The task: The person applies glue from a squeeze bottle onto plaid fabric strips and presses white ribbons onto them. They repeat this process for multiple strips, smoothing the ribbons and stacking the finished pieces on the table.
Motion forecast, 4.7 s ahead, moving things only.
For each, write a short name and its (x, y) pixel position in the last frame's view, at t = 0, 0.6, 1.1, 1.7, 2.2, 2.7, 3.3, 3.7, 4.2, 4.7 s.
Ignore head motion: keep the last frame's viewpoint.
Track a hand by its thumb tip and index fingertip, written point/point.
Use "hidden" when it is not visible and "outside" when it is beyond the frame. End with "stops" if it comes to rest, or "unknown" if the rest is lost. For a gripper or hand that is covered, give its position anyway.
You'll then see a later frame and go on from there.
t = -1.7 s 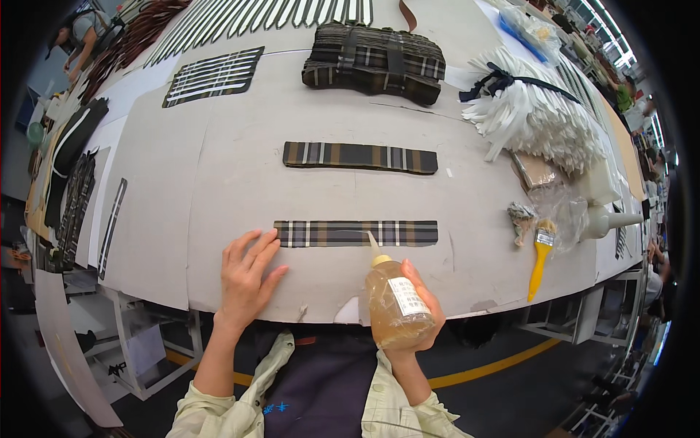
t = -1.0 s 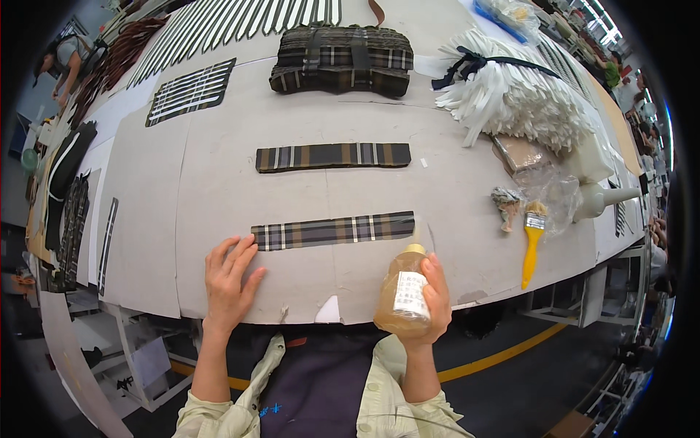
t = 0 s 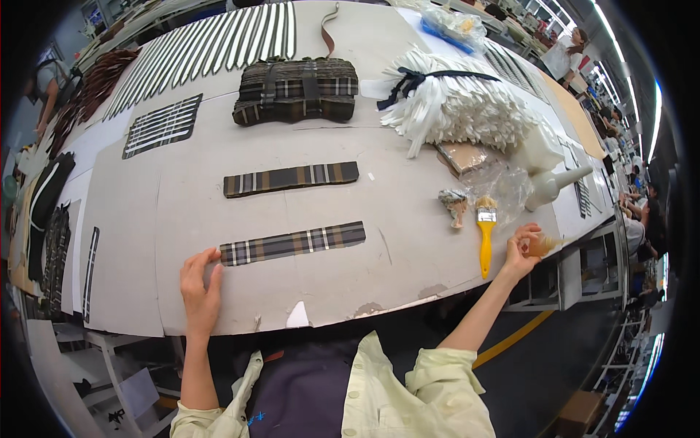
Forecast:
white ribbon: hidden hidden (449, 125) (359, 277) (317, 296) (308, 297) (297, 263) (296, 252) (295, 246) (294, 246)
left hand: (216, 270)/(212, 251) (200, 280)/(195, 264) (200, 275)/(195, 262) (350, 268)/(363, 259) (307, 277)/(313, 279) (304, 303)/(307, 302) (232, 268)/(233, 270) (230, 259)/(228, 262) stops
right hand: (543, 246)/(537, 227) (412, 119)/(427, 131) (442, 138)/(437, 146) (370, 295)/(364, 318) (323, 335)/(317, 349) (324, 263)/(316, 264) (367, 248)/(363, 248) (365, 238)/(369, 238) (362, 232)/(366, 233) (361, 232)/(366, 233)

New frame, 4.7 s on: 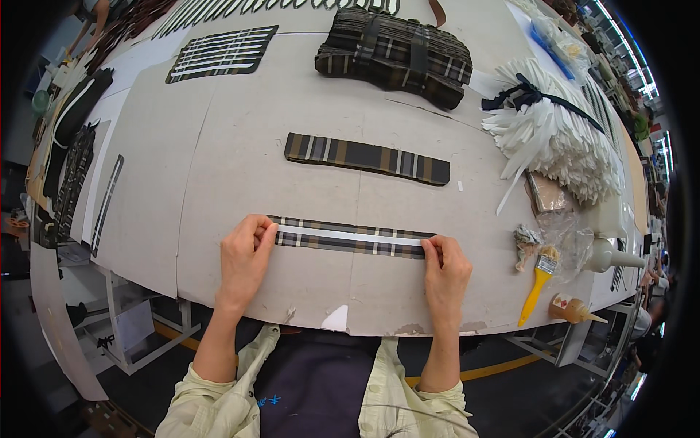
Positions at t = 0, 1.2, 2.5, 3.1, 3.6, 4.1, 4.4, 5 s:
plaid fabric strip: (351, 238) (351, 238) (351, 238) (351, 238) (351, 238) (351, 234) (345, 232) (206, 93)
white ribbon: (350, 235) (357, 232) (350, 235) (350, 235) (350, 235) (351, 234) (345, 231) (205, 92)
left hand: (272, 226)/(269, 228) (349, 256)/(364, 237) (380, 275)/(395, 250) (278, 262)/(286, 240) (273, 250)/(275, 233) (270, 234)/(261, 231) (264, 230)/(257, 230) (160, 105)/(156, 103)
right hand: (427, 242)/(431, 244) (421, 240)/(426, 243) (417, 268)/(413, 246) (422, 266)/(418, 246) (311, 254)/(298, 231) (441, 241)/(444, 237) (437, 240)/(444, 239) (276, 81)/(280, 77)

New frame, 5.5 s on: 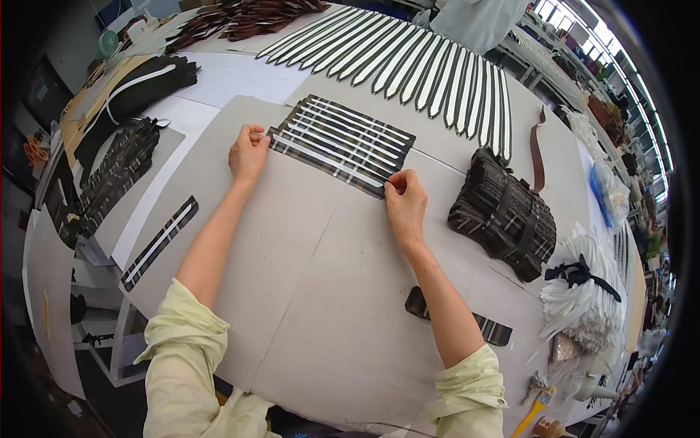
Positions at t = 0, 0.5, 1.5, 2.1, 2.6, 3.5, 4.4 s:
amber glue squeeze bottle: (550, 429) (550, 429) (550, 429) (550, 429) (550, 429) (549, 418) (431, 429)
plaid fabric strip: (326, 164) (328, 166) (338, 177) stops
white ribbon: (326, 163) (328, 165) (338, 175) stops
plaid fabric strip: (470, 322) (470, 322) (461, 297) (470, 375) (445, 367) (437, 374) (438, 378)
left hand: (266, 138)/(260, 132) (270, 139)/(262, 132) (414, 316)/(421, 308) (472, 387)/(474, 362) (421, 353)/(420, 349) (381, 363)/(373, 357) (373, 384)/(381, 377)
right hand: (389, 184)/(393, 183) (390, 185)/(392, 180) (473, 296)/(470, 294) (470, 384)/(476, 377) (470, 384)/(478, 381) (548, 433)/(555, 410) (404, 424)/(442, 401)

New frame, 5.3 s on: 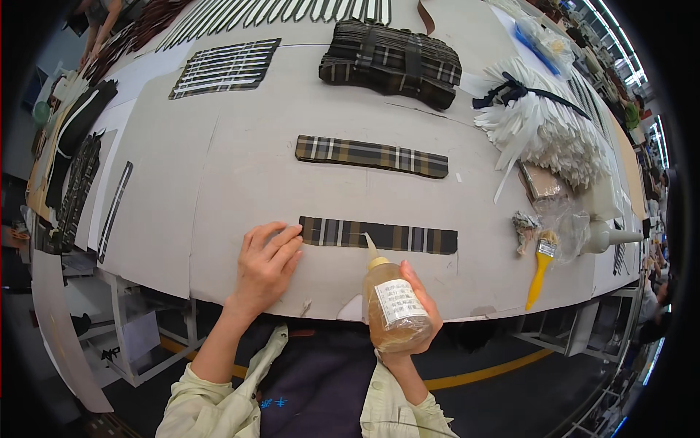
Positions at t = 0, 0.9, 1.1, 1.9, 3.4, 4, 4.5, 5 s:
amber glue squeeze bottle: (395, 306) (528, 321) (504, 291) (407, 277) (551, 287) (532, 309) (529, 324) (531, 335)
crumpled gray rag: (524, 229) (524, 229) (524, 229) (524, 229) (512, 221) (516, 248) stops
left hand: (296, 252)/(298, 240) (291, 251)/(294, 239) (293, 252)/(295, 239) (298, 253)/(298, 240) (510, 200)/(514, 200) (511, 241)/(507, 235) (506, 246)/(502, 238) (506, 239)/(504, 233)
right hand: (363, 310)/(410, 287) (523, 323)/(534, 297) (507, 303)/(508, 268) (395, 294)/(425, 253) (530, 274)/(549, 279) (511, 298)/(530, 305) (518, 321)/(530, 318) (532, 343)/(529, 321)

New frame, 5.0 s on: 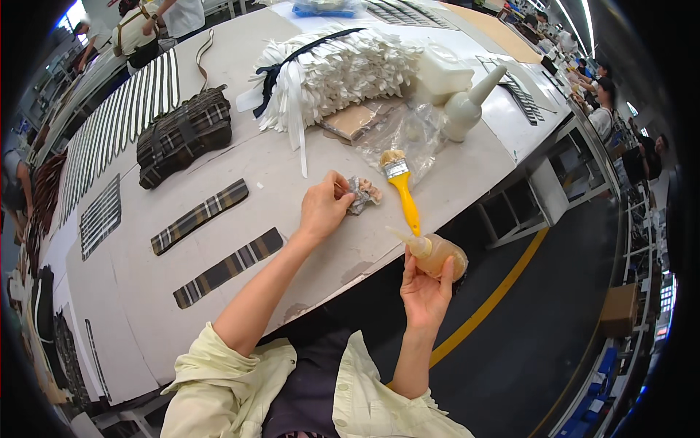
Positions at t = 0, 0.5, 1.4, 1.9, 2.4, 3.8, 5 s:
amber glue squeeze bottle: (437, 256) (369, 266) (215, 332) (222, 336) (245, 325) (466, 165) (453, 169)
white ribbon: (302, 150) (302, 150) (302, 150) (302, 150) (302, 150) (302, 150) (245, 283)
left hand: (350, 194)/(346, 191) (204, 273)/(202, 267) (193, 318)/(186, 307) (192, 318)/(185, 308) (189, 319)/(185, 309) (167, 312)/(165, 302) (227, 277)/(244, 278)
right hand: (451, 261)/(435, 243) (366, 284)/(370, 238) (208, 349)/(199, 316) (212, 347)/(206, 321) (236, 328)/(235, 309) (467, 172)/(476, 154) (263, 292)/(266, 295)

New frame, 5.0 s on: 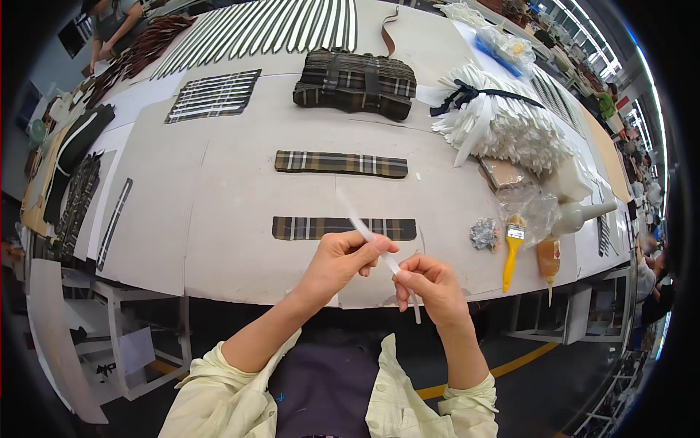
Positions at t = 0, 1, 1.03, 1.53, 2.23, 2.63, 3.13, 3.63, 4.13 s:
white ribbon: (383, 254) (344, 232) (344, 233) (343, 234) (344, 232) (342, 232) (336, 228) (342, 228) (342, 228)
left hand: (381, 241)/(391, 250) (281, 231)/(277, 234) (282, 231)/(278, 233) unknown
right hand: (400, 272)/(395, 275) (410, 230)/(413, 233) (410, 230)/(413, 232) (408, 230)/(411, 231) (407, 231)/(411, 233) (404, 231)/(410, 233) (402, 228)/(407, 230) (429, 225)/(430, 224) (401, 249)/(395, 228)

